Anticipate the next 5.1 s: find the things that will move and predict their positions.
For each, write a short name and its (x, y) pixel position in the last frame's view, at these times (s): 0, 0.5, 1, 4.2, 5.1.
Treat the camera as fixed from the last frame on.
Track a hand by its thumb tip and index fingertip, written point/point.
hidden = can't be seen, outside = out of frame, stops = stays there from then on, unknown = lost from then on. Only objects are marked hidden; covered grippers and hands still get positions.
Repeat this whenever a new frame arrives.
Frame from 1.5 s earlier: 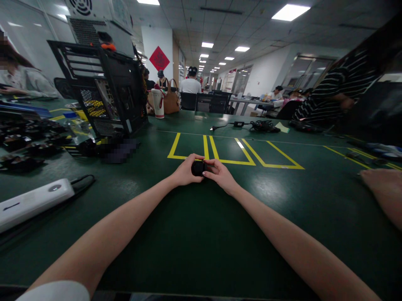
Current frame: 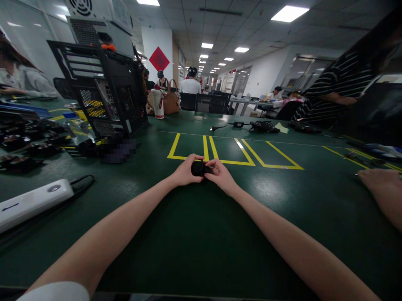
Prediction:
small black plastic cap: (209, 170) (212, 174) (219, 171) hidden hidden
right hand: (207, 175)/(207, 166) (207, 182)/(207, 166) (215, 177)/(215, 164) (289, 241)/(288, 231) (274, 240)/(272, 228)

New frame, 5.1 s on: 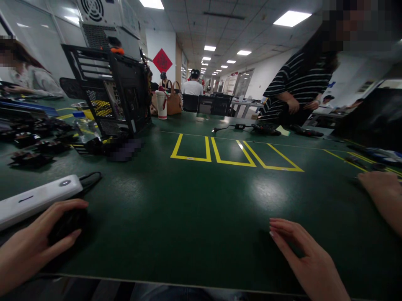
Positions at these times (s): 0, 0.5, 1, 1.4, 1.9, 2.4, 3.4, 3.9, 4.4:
right hand: (273, 235)/(271, 224) (213, 169)/(211, 167) (216, 170)/(216, 163) (216, 171)/(215, 164) (217, 169)/(215, 164) (216, 171)/(215, 162) (217, 169)/(216, 164) stops

